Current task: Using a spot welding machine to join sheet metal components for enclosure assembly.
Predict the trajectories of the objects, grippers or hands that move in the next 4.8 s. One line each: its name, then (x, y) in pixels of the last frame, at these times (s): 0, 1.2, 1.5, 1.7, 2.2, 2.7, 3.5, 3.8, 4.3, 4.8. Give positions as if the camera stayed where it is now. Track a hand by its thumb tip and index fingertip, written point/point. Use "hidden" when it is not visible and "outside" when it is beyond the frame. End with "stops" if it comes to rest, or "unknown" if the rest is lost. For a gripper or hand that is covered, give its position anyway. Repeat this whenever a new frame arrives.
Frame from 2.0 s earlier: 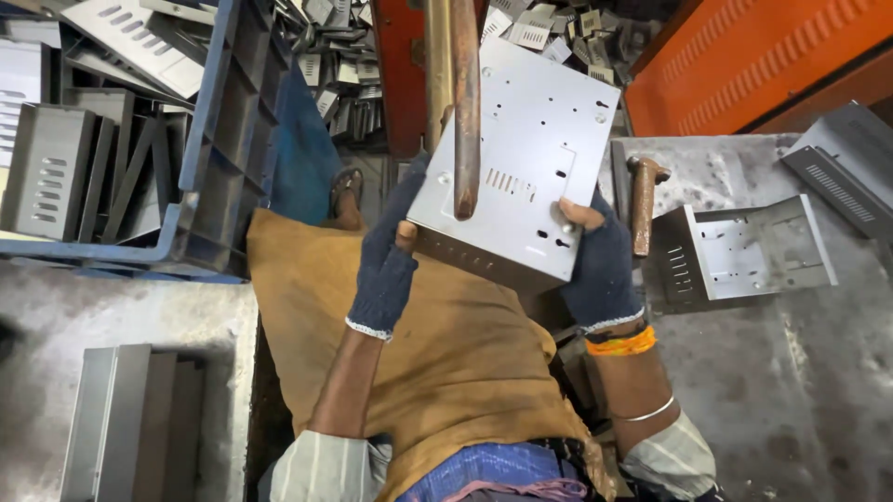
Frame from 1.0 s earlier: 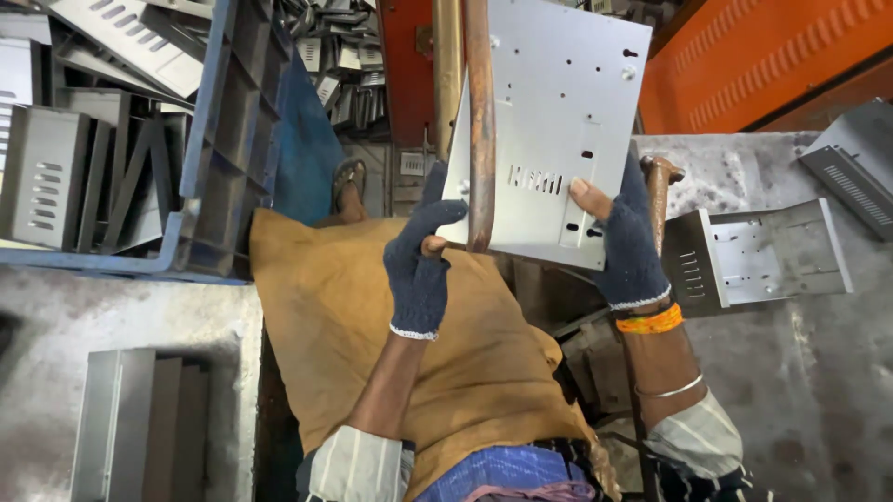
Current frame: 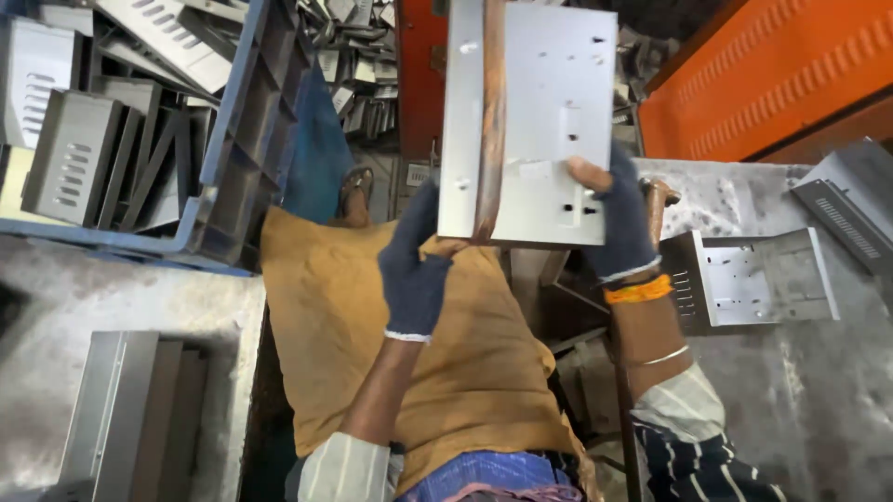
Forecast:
grey sheet metal enclosure with louvered end: (527, 123) (488, 111) (508, 236) (523, 216) (556, 184) (543, 179) (425, 288) (381, 193) (376, 177) (399, 173)
left hand: (458, 239)/(426, 184) (424, 221)/(401, 186) (448, 225)/(388, 200) (467, 212)/(439, 158) (469, 243)/(436, 151) (464, 222)/(447, 146) (434, 256)/(407, 286) (452, 195)/(414, 207) (445, 192)/(411, 196) (458, 203)/(430, 199)
right hand: (579, 167)/(569, 132) (541, 157)/(529, 132) (566, 211)/(595, 177) (514, 177)/(532, 209) (513, 176)/(539, 203) (514, 175)/(535, 187) (573, 240)/(571, 219) (481, 250)/(504, 179) (482, 238)/(503, 166) (487, 242)/(508, 174)

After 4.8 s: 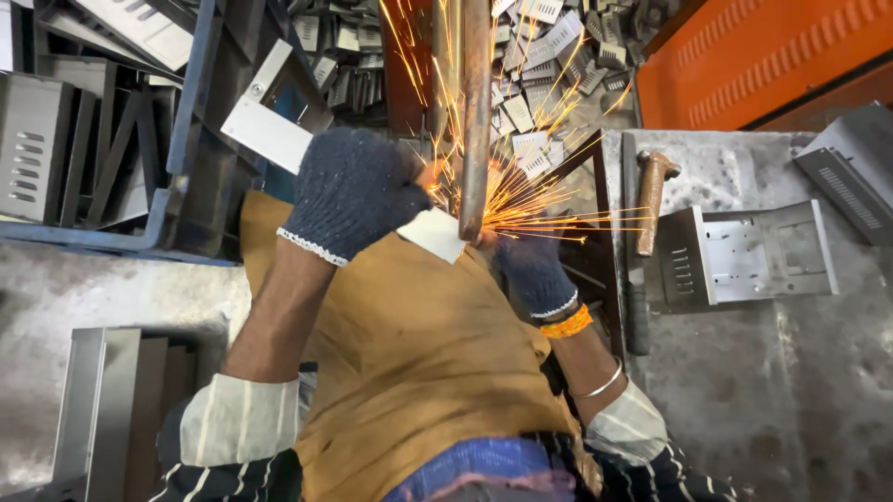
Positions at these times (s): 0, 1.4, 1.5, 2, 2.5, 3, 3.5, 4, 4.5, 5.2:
grey sheet metal enclosure with louvered end: (356, 160) (816, 231) (793, 232) (751, 244) stops
bent grey sheet metal chassis with holes: (102, 411) (102, 411) (102, 411) (102, 411) (67, 437) outside (116, 267) (682, 138) (498, 191) (492, 189)
small louvered metal panel: (28, 148) (28, 148) (28, 148) (28, 148) (28, 148) (28, 148) (54, 143) (183, 161) (355, 257) (430, 250)
left hand: (433, 191)/(403, 187) (713, 359)/(736, 338) (689, 356)/(700, 343) (553, 281)/(557, 271) (166, 409)/(74, 420) (126, 454)/(108, 393) (133, 178)/(80, 168) (164, 181)/(141, 170) (348, 261)/(369, 235) (403, 222)/(433, 224)
right hand: (467, 234)/(489, 158) outside/(863, 284) (851, 266)/(823, 288) (613, 259)/(606, 252) (319, 354)/(286, 347) (200, 404)/(119, 372) (372, 302)/(398, 281) (639, 229)/(650, 198) (535, 224)/(532, 197) (515, 243)/(520, 215)

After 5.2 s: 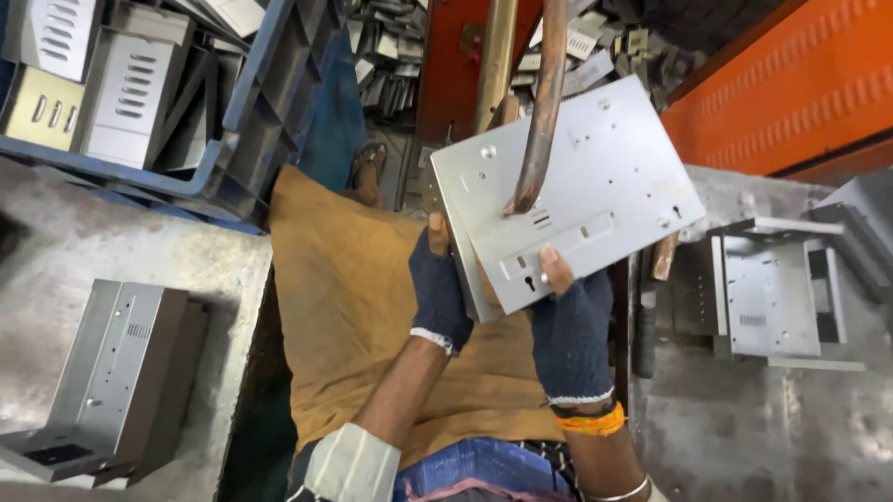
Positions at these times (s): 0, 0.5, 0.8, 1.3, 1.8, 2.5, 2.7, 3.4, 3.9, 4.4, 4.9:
bent grey sheet metal chassis with holes: (569, 192) (583, 152) (596, 118) (586, 93) (595, 104) (594, 169) (613, 161) (625, 136) (623, 139) (608, 104) (584, 98)
small louvered metal panel: (458, 251) (454, 227) (457, 171) (454, 134) (458, 137) (503, 262) (532, 262) (547, 249) (549, 255) hidden hidden
left hand: (433, 220)/(461, 225) (501, 280)/(428, 194) (502, 228)/(433, 154) (493, 189)/(432, 125) (495, 198)/(440, 127) (439, 202)/(453, 157) (467, 220)/(485, 175) (486, 203)/(499, 178) (477, 221)/(492, 201) (537, 230)/(512, 175) (493, 236)/(469, 179)
right hand: (549, 253)/(555, 226) (562, 240)/(569, 210) (561, 197)/(558, 179) (553, 171)/(554, 146) (562, 177)/(569, 147) (616, 218)/(595, 181) (624, 199)/(607, 182) (621, 191)/(632, 162) (623, 193)/(638, 155) (637, 134)/(627, 100) (621, 138)/(607, 104)

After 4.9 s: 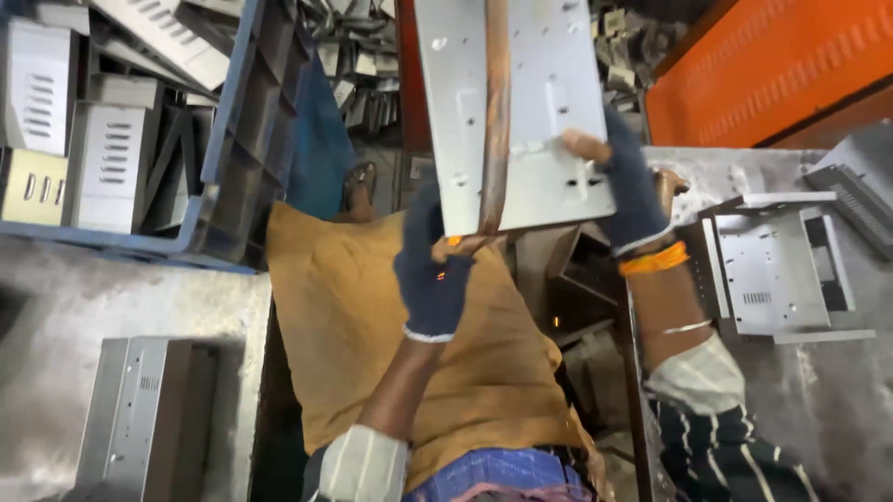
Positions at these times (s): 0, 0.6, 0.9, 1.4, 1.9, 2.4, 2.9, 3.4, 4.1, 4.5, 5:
bent grey sheet metal chassis with holes: (513, 109) (454, 123) (432, 132) (490, 219) (564, 189) (569, 179) (557, 162) (427, 296) (451, 299) (441, 278) (434, 276)
small louvered metal panel: hidden hidden hidden (445, 237) (459, 214) (458, 223) (451, 212) (426, 293) (451, 297) (441, 277) (434, 274)
copper-colored hammer: (668, 191) (668, 191) (668, 191) (668, 191) (668, 191) (668, 191) (668, 191) (668, 191) (668, 191) (666, 194) (629, 324)
left hand: (467, 242)/(438, 191) (407, 244)/(390, 200) (373, 251)/(368, 221) (456, 223)/(397, 199) (479, 237)/(449, 145) (474, 248)/(455, 166) (419, 199)/(445, 152) (346, 292)/(375, 275) (369, 296)/(379, 300) (372, 293)/(386, 298) (367, 285)/(379, 298)
right hand: (573, 138)/(560, 107) (527, 158)/(523, 113) (493, 160)/(503, 122) (548, 219)/(591, 180) (520, 185)/(530, 197) (513, 186)/(538, 208) (514, 177)/(523, 178) (518, 259)/(511, 279) (542, 253)/(537, 242) (639, 214)/(669, 196) (611, 297)/(606, 267)

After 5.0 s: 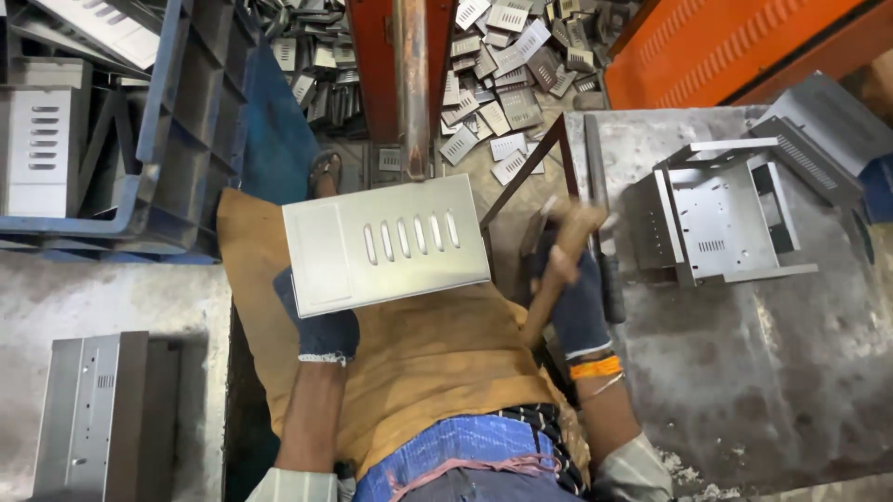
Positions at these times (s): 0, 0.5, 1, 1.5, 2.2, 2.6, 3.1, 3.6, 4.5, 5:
bent grey sheet metal chassis with holes: (386, 247) (391, 242) (389, 247) (412, 264) (342, 152) (319, 114) (329, 109) (338, 107) (822, 158) (769, 185)
small louvered metal panel: (386, 245) (390, 239) (385, 238) (409, 264) (468, 166) (454, 143) (460, 144) (462, 145) (728, 172) (679, 184)
copper-colored hammer: (561, 265) (532, 308) (533, 363) (596, 233) (615, 183) stops
left hand: (317, 260)/(330, 271) (323, 264)/(335, 283) (316, 267)/(332, 281) (324, 271)/(338, 286) (399, 156)/(368, 180) (391, 154)/(363, 156) (399, 157)/(372, 159) (416, 132)/(384, 140) (609, 235)/(608, 222) (521, 232)/(531, 223)
right hand: (561, 255)/(557, 228) (504, 327)/(533, 289) (496, 349)/(532, 311) (582, 208)/(604, 195) (462, 206)/(475, 134) (426, 204)/(455, 124) (454, 203)/(459, 133) (466, 147)/(459, 110) (718, 193)/(759, 182) (690, 190)/(724, 170)

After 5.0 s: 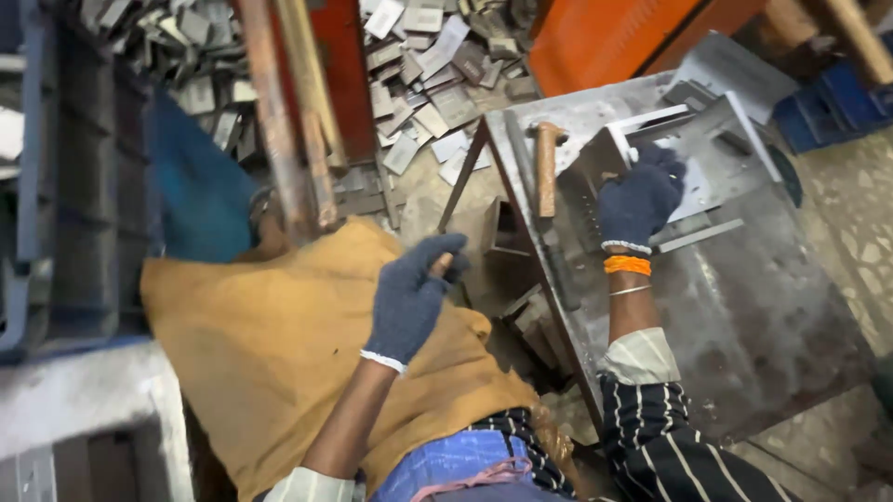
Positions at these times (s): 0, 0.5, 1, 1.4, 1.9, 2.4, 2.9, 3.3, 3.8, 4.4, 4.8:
bent grey sheet metal chassis with holes: (677, 165) (628, 186) stops
small louvered metal panel: (597, 174) (597, 199) stops
bent grey sheet metal chassis with holes: hidden outside outside (54, 342) (466, 97) (356, 209) (370, 199) (354, 182) (341, 122) (343, 118) (365, 145)
small louvered metal panel: outside outside outside outside outside (310, 288) (321, 265) (294, 256) (273, 180) (274, 176) (310, 223)
left hand: (448, 256)/(457, 243) (121, 469)/(40, 493) outside outside outside (271, 280)/(329, 289) (276, 242)/(328, 221) (339, 288)/(275, 225) (321, 215)/(265, 159) (321, 213)/(265, 159) (289, 214)/(257, 177)
right hand: (612, 175)/(639, 151) (248, 403)/(226, 401) outside (236, 376)/(268, 343) (519, 145)/(516, 92) (397, 270)/(409, 228) (392, 270)/(412, 222) (393, 253)/(400, 213) (373, 194)/(379, 150) (370, 196)/(382, 153) (396, 217)/(395, 168)

